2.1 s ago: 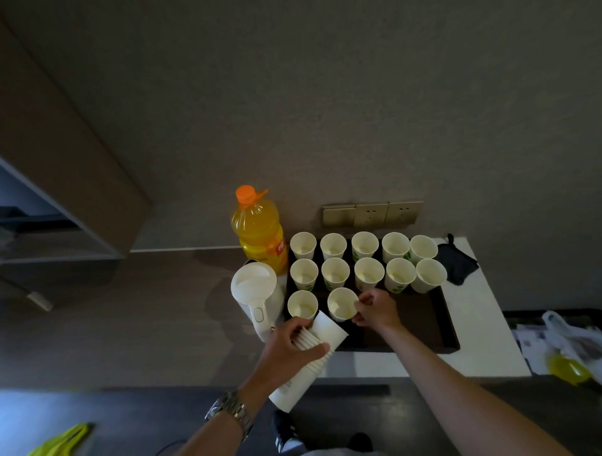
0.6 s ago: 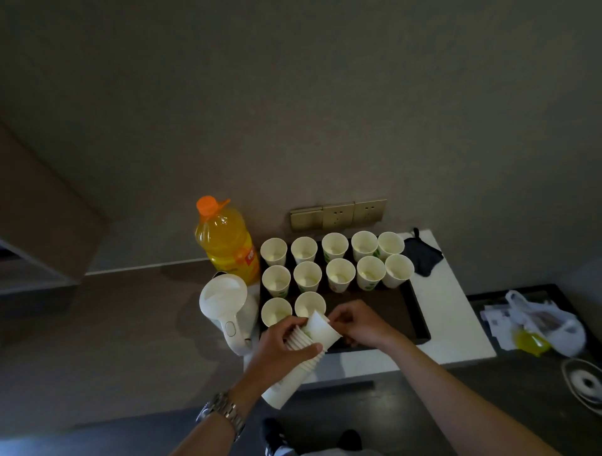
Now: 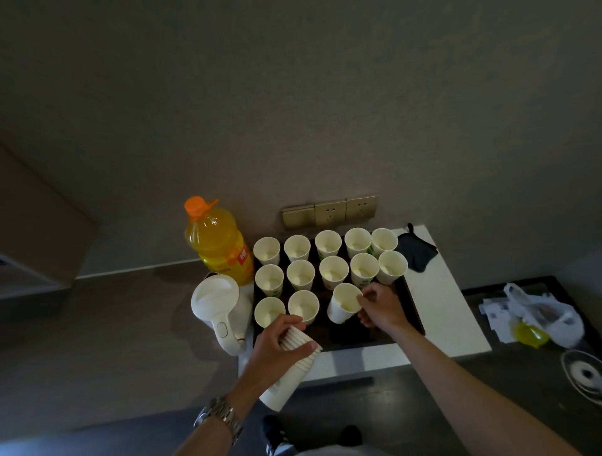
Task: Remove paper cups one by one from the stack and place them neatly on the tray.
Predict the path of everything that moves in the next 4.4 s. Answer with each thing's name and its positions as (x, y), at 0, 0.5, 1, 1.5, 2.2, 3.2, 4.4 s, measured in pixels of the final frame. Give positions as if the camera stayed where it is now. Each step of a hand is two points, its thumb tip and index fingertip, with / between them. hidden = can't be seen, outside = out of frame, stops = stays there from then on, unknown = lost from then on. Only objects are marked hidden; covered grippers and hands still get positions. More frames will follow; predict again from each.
stack of paper cups: (291, 370) (286, 369) (299, 359) (316, 347) (312, 366) (312, 370) (376, 347)
white paper cup: hidden hidden hidden hidden (382, 291) (368, 302) (371, 303)
left hand: (313, 347)/(300, 322) (310, 346)/(296, 322) (325, 336)/(302, 314) (345, 351)/(320, 315) (341, 353)/(319, 326) (342, 363)/(320, 333) (402, 362)/(376, 321)
right hand: (361, 297)/(361, 299) (348, 299)/(352, 302) (320, 327)/(325, 336) (336, 332)/(340, 337) (401, 287)/(404, 292) (387, 289)/(396, 302) (380, 339)/(383, 339)

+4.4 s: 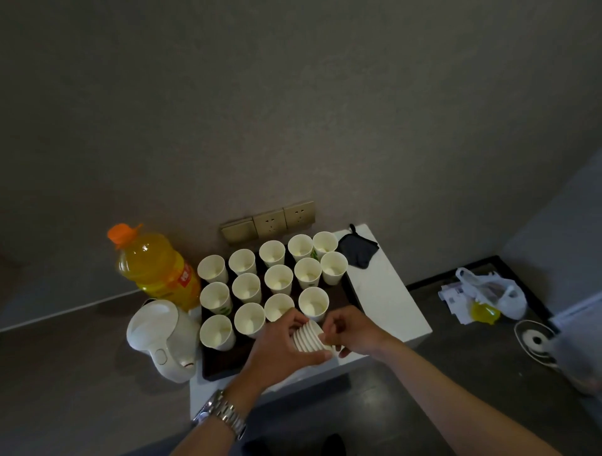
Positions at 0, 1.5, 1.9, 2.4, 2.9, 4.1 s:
stack of paper cups: (309, 346) (289, 371) (280, 380) (277, 369) (254, 373) (196, 416)
left hand: (333, 356)/(310, 321) (316, 359)/(300, 330) (308, 370)/(291, 338) (302, 368)/(276, 337) (276, 390)/(253, 349) (219, 407)/(193, 387)
right hand: (320, 338)/(324, 337) (370, 290)/(370, 290) (359, 297)/(363, 293) (287, 340)/(291, 353) (280, 365)/(274, 362) (236, 348)/(237, 349)

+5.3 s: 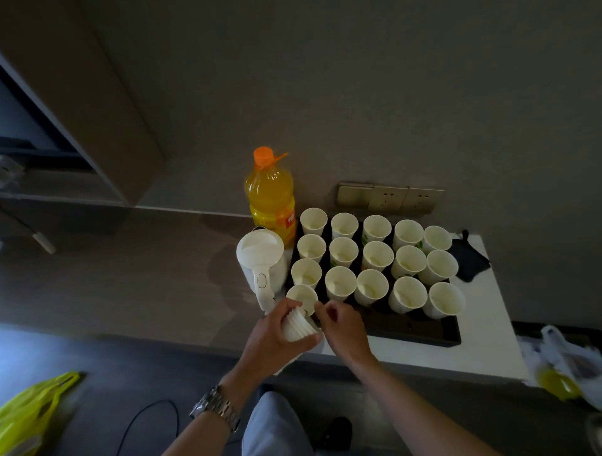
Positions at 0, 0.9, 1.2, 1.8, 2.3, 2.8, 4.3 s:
stack of paper cups: (297, 331) (321, 339) (319, 334) (322, 338) (324, 339) (352, 330) (336, 361)
white paper cup: hidden (357, 313) (348, 307) (343, 301) (342, 302) (348, 305) (348, 305)
left hand: (318, 340)/(301, 307) (346, 341)/(328, 306) (345, 330)/(321, 293) (344, 316)/(332, 299) (347, 316)/(323, 292) (378, 334)/(352, 301) (366, 356)/(345, 319)
right hand: (316, 303)/(318, 319) (374, 310)/(376, 314) (361, 305)/(362, 310) (354, 305)/(358, 309) (353, 303)/(359, 307) (361, 330)/(357, 340) (394, 309)/(396, 318)

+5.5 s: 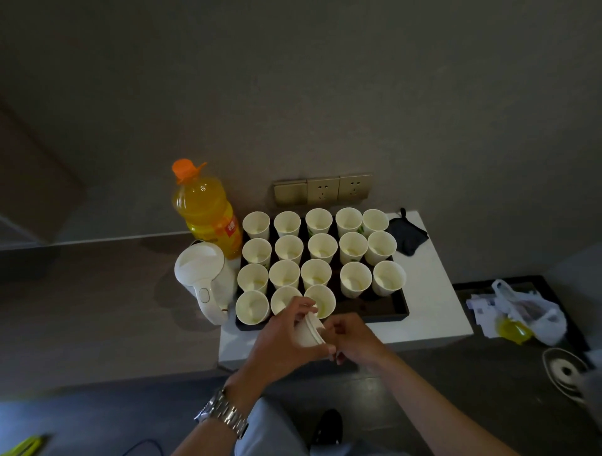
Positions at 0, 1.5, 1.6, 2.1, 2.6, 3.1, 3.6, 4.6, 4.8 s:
stack of paper cups: (309, 333) (318, 352) (314, 347) (323, 341) (320, 347) (318, 347) hidden hidden hidden
white paper cup: hidden (359, 321) (371, 319) (369, 300) (364, 299) stops
white paper cup: hidden hidden hidden hidden hidden hidden (351, 326) (402, 299) (397, 297)
left hand: (336, 351)/(316, 303) (341, 350)/(327, 326) (336, 341)/(324, 319) (348, 331)/(327, 298) (346, 327)/(328, 306) (346, 330)/(321, 304) (381, 351)/(355, 293) (358, 282)/(360, 280) (357, 281)/(359, 279)
right hand: (317, 329)/(320, 340) (378, 316)/(381, 319) (388, 311)/(391, 315) (384, 294)/(389, 298) (378, 296)/(384, 301) (364, 295)/(380, 296) (347, 317)/(358, 334) (416, 295)/(421, 308) (413, 291)/(417, 304)

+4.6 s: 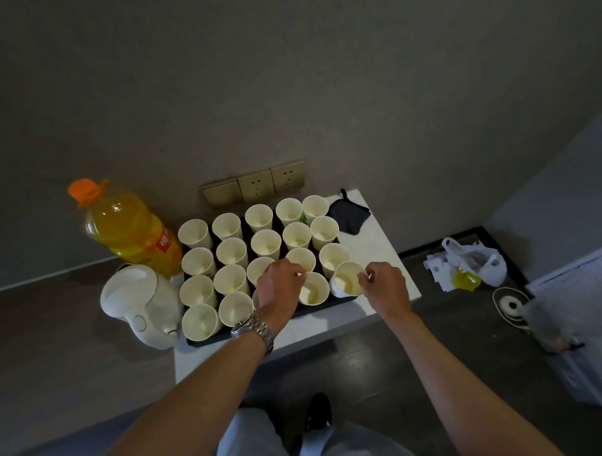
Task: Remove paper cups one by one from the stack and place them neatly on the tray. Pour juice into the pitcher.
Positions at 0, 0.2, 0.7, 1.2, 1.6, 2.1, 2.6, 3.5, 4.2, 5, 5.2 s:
white lidded pitcher: (142, 304) (142, 304) (142, 304) (142, 304) (142, 304) (142, 304) (144, 288) (127, 310) (129, 308) (123, 311) (122, 311)
left hand: (304, 272)/(306, 269) (303, 271)/(305, 268) (302, 269)/(303, 267) (303, 278)/(305, 267) (278, 264)/(277, 274) (174, 278)/(185, 292) (154, 292)/(130, 277) (93, 335)/(115, 300) (106, 302)/(86, 286) (51, 307)/(64, 317) (38, 309)/(65, 316)
right hand: (361, 273)/(367, 284) (358, 269)/(364, 281) (354, 270)/(358, 276) (347, 264)/(363, 266) (318, 247)/(328, 246) (192, 284)/(204, 290) (140, 270)/(144, 262) (118, 302)/(125, 280) (85, 343)/(108, 263) (80, 343)/(100, 260) (75, 344)/(95, 260)

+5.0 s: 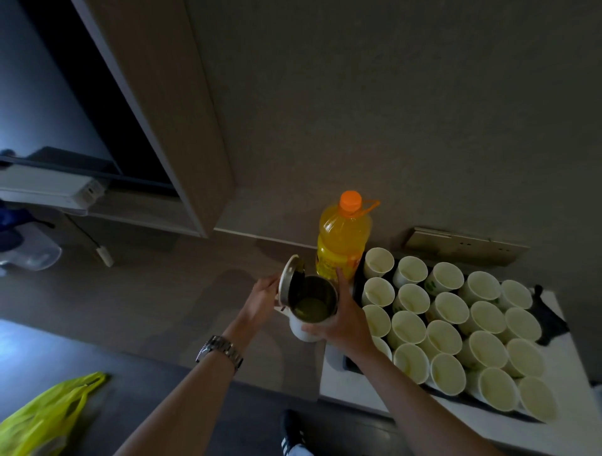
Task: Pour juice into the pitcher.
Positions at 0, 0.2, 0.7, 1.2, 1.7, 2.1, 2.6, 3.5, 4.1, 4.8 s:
orange bottle cap: (351, 200) (351, 200) (351, 200) (353, 202) (354, 202) (356, 201) (356, 196) (357, 190) (388, 219) (376, 150)
left hand: (284, 283)/(292, 297) (281, 282)/(290, 296) (272, 228)/(278, 240) (356, 208)/(362, 186) (349, 204)/(357, 188) (360, 201)/(350, 182) (369, 197)/(338, 206) (366, 185)/(339, 192) (406, 217)/(379, 213) (377, 134)/(379, 170)
right hand: (298, 327)/(336, 264) (296, 327)/(335, 264) (331, 281)/(352, 248) (331, 240)/(360, 213) (331, 234)/(354, 210) (329, 233)/(353, 207) (327, 237)/(357, 201) (331, 235)/(363, 204) (352, 233)/(355, 228) (330, 253)/(362, 222)

